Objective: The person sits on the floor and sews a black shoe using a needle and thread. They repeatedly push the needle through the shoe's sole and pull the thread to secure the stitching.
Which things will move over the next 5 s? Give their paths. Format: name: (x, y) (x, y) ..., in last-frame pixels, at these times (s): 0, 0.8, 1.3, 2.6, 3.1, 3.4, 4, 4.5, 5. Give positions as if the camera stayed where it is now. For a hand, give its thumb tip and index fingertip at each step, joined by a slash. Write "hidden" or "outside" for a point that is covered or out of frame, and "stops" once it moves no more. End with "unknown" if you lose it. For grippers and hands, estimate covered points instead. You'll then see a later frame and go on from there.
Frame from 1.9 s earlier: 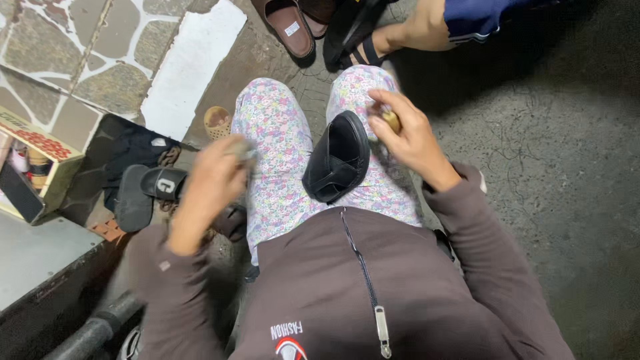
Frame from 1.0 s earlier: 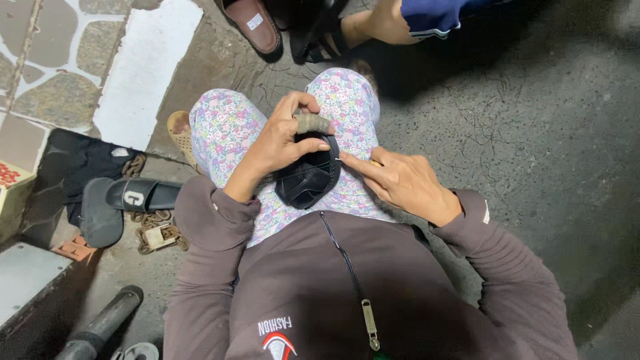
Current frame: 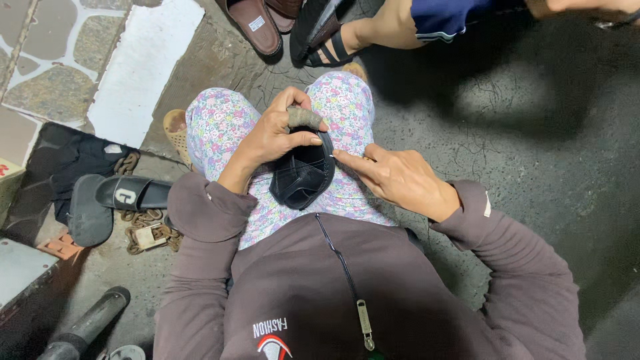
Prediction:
black slide sandal: (303, 170) (300, 167) (302, 166) (298, 166) (297, 169) (300, 174) (307, 152) (308, 147) (308, 146)
wooden-handled sewing awl: (341, 158) (338, 155) (340, 154) (353, 152) (347, 153) (348, 157) (342, 152) (348, 151) (348, 150)
black thread: hidden hidden hidden hidden (306, 163) (306, 163) (238, 180) stops
left hand: (323, 141)/(325, 125) (325, 141)/(325, 124) (324, 141)/(326, 125) (324, 139)/(322, 124) (323, 138)/(321, 120) (324, 142)/(322, 121) (304, 172)/(300, 175) (316, 182)/(320, 180) (317, 180)/(321, 179)
right hand: (363, 171)/(336, 154) (363, 165)/(333, 150) (365, 161)/(335, 149) (356, 156)/(328, 154) (349, 157)/(326, 154) (353, 162)/(330, 159) (345, 160)/(329, 155) stops

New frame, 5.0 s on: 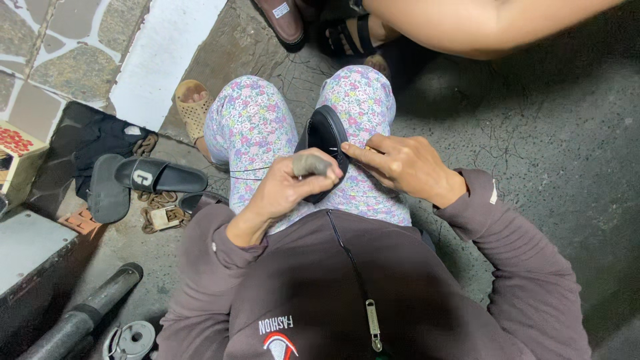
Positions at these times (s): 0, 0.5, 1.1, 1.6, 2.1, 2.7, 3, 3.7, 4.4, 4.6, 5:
black slide sandal: (326, 143) (330, 147) (324, 161) (329, 147) (328, 141) (326, 151) (327, 153) (329, 151) (318, 157) (316, 160) (310, 155)
wooden-handled sewing awl: (367, 149) (368, 149) (401, 155) (392, 166) (362, 190) (482, 181) (620, 181) (369, 158) (377, 146) (376, 142) (368, 131)
black thread: (255, 170) (256, 172) (364, 154) (352, 154) (262, 166) (365, 149) (355, 163) (372, 136) (343, 155) (328, 147) (333, 141)
left hand: (333, 179)/(338, 179) (334, 165)/(331, 140) (337, 150)/(326, 131) (333, 161)/(324, 167) (340, 170)/(337, 171) (315, 156)/(317, 149) (325, 155)/(326, 147) (317, 154)/(313, 168) (276, 124)/(273, 130) (321, 69)/(323, 67) (312, 13)/(327, 21)
right hand: (365, 159)/(345, 151) (363, 159)/(347, 151) (428, 172)/(392, 150) (366, 170)/(368, 156) (346, 199)/(339, 180) (484, 160)/(457, 160) (636, 184)/(613, 180) (356, 163)/(359, 156) (350, 157)/(350, 151) (347, 156)/(351, 156) (339, 144)/(347, 145)

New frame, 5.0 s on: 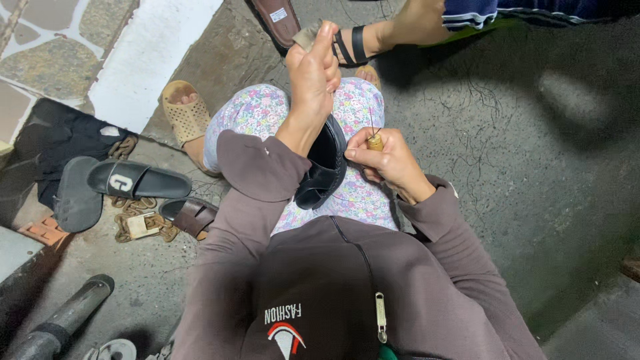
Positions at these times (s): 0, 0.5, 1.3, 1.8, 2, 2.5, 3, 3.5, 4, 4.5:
black slide sandal: (324, 165) (328, 162) (328, 162) (329, 173) (327, 170) (319, 164) (325, 172) (340, 163) (356, 175) (348, 172)
wooden-handled sewing awl: (375, 142) (407, 153) (357, 155) (359, 154) (383, 155) (372, 148) (368, 148) (369, 149) stops
black thread: (338, 150) (365, 163) (281, 164) (319, 162) (319, 162) (319, 162) (319, 162) (253, 171) stops
left hand: (327, 23)/(338, 32) (351, 189)/(355, 190) (209, 126)/(204, 115) (343, 144)/(337, 117) (345, 141)/(340, 119) (349, 141)/(333, 122) (347, 140)/(337, 117) (325, 167)/(316, 176) (342, 175)/(344, 173) (336, 169)/(335, 143)
right hand: (346, 153)/(353, 154) (377, 159)/(381, 163) (376, 165)/(353, 151) (382, 164)/(356, 150) (387, 163)/(358, 148) (381, 157)/(354, 152) (371, 159)/(354, 153) stops

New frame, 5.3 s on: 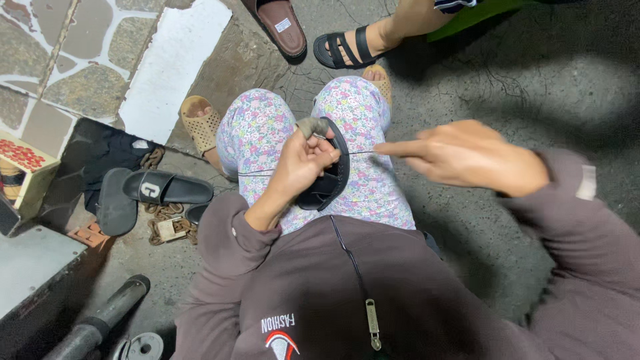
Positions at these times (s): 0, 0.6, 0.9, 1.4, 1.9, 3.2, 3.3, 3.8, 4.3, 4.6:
black slide sandal: (326, 170) (330, 158) (326, 147) (327, 157) (322, 165) (315, 171) (317, 170) (316, 177) (357, 200) (315, 209)
wooden-handled sewing awl: (388, 151) (388, 161) (365, 191) (356, 168) (613, 180) (371, 145) (368, 141) (350, 144) (407, 177) (366, 185)
black thread: (360, 152) (352, 157) (258, 175) (341, 164) (354, 162) (329, 152) (331, 151) (309, 169) (328, 217) (330, 224)
left hand: (336, 153)/(332, 135) (329, 160)/(327, 161) (344, 164)/(339, 167) (333, 158)/(335, 156) (321, 158)/(324, 149) (341, 60)/(340, 57) (335, 47)/(346, 50) (273, 68)/(287, 60) (331, 195)/(335, 193) (326, 222)/(318, 224)
right hand: (407, 157)/(377, 149) (361, 170)/(363, 154) (348, 188)/(337, 186) (359, 175)/(355, 167) (612, 195)/(618, 193) (351, 161)/(352, 161) (347, 156)/(350, 158) (326, 162)/(324, 123) (387, 182)/(392, 149) (352, 192)/(352, 159)

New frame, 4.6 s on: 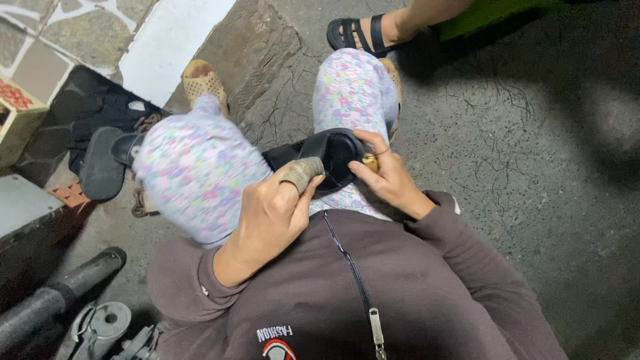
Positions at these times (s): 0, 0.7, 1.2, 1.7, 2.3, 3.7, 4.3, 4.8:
black slide sandal: (318, 160) (311, 119) (311, 119) (317, 127) (328, 134) (325, 117) (325, 113) (337, 131)
wooden-handled sewing awl: (369, 161) (373, 160) (383, 131) (350, 148) (374, 149) (359, 137) (360, 139) (375, 150)
black thread: (332, 178) (279, 157) (277, 142) (315, 141) (315, 141) (244, 118) (249, 138) (255, 141)
left hand: (328, 172)/(319, 177) (208, 180)/(198, 173) (210, 63)/(201, 56) (333, 124)/(340, 108) (351, 134)/(348, 108) (333, 145)/(312, 143) (328, 139)/(331, 139) (334, 149)/(338, 129)
right hand: (354, 167)/(357, 133) (355, 172)/(357, 172) (364, 137)/(349, 114) (365, 161)/(346, 143) (374, 158)/(354, 141) (359, 145)/(345, 137) (360, 146)/(346, 139) (372, 158)/(349, 142)

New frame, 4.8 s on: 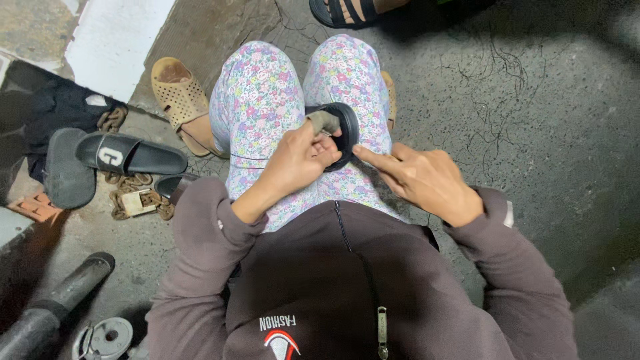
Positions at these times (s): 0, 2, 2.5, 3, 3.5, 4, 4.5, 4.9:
black slide sandal: (338, 135) (328, 132) (326, 140) (326, 142) (326, 142) (326, 142) (329, 143) (333, 143)
wooden-handled sewing awl: (382, 156) (632, 221) (374, 159) (383, 146) (390, 149) (374, 148) (359, 147) (384, 157)
black thread: (250, 159) (353, 156) (363, 131) (339, 151) (347, 159) (279, 141) (318, 148) (318, 148)
left hand: (335, 154)/(338, 131) (326, 154)/(328, 143) (317, 158)/(315, 154) (384, 37)/(383, 43) (331, 39)/(342, 51) (161, 58)/(158, 61) (344, 127)/(347, 91) (357, 124)/(328, 117)
right hand: (379, 164)/(353, 148) outside/(627, 213) (347, 166)/(353, 166) (356, 154)/(360, 155) (362, 159)/(366, 159) (381, 163)/(375, 142) (383, 162)/(359, 141) (391, 165)/(365, 146)

